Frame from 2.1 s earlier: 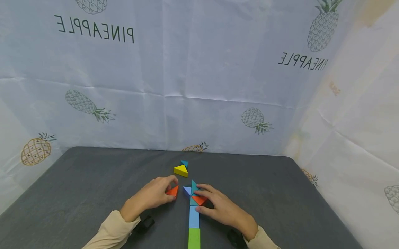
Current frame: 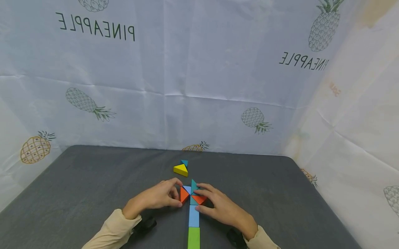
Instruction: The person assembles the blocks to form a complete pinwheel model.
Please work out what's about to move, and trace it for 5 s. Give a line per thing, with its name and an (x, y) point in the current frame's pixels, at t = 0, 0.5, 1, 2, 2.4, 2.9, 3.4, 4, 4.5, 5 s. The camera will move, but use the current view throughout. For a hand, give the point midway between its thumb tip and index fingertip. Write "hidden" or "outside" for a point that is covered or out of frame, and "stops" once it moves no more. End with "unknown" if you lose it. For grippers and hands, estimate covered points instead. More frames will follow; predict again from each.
left hand: (182, 198) (175, 202) (174, 201) (180, 194) (181, 196) (182, 194) (181, 186) (180, 175) (183, 170) (186, 166)

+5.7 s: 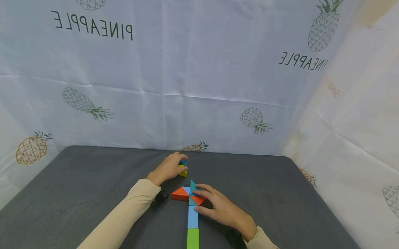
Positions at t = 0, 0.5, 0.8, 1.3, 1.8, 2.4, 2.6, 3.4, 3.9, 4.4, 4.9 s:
small teal triangular block: (185, 163) (184, 164) (183, 163) (180, 163) (179, 161) (176, 162) (177, 163) (174, 165) (174, 167) (174, 171) (174, 174)
left hand: (187, 166) (188, 168) (183, 165) (181, 165) (180, 161) (176, 162) (176, 163) (176, 167) (175, 169) (175, 173) (175, 177)

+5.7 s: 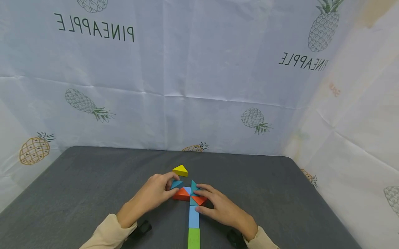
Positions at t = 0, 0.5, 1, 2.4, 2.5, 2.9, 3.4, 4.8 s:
small teal triangular block: (176, 184) (179, 191) (181, 198) stops
left hand: (178, 188) (180, 195) (182, 203) (180, 209) (181, 209) (182, 208) (183, 207) (180, 189)

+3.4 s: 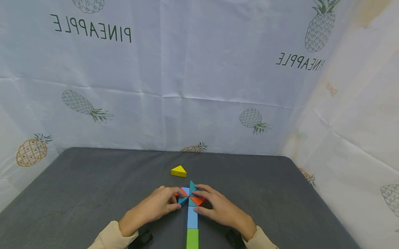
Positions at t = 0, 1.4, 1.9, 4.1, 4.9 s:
left hand: (182, 207) (179, 190) (178, 181) (180, 175) (181, 174)

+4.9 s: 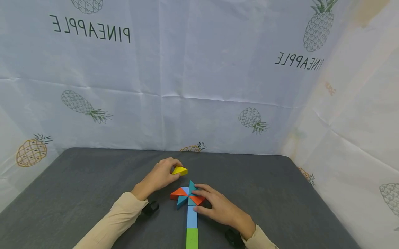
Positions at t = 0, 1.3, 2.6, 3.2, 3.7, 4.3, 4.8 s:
yellow triangular block: (180, 171) (182, 181) (179, 200) (177, 209) (176, 214) (177, 216) (180, 212)
left hand: (180, 173) (182, 185) (180, 204) (177, 214) (176, 220) (176, 223) (179, 216)

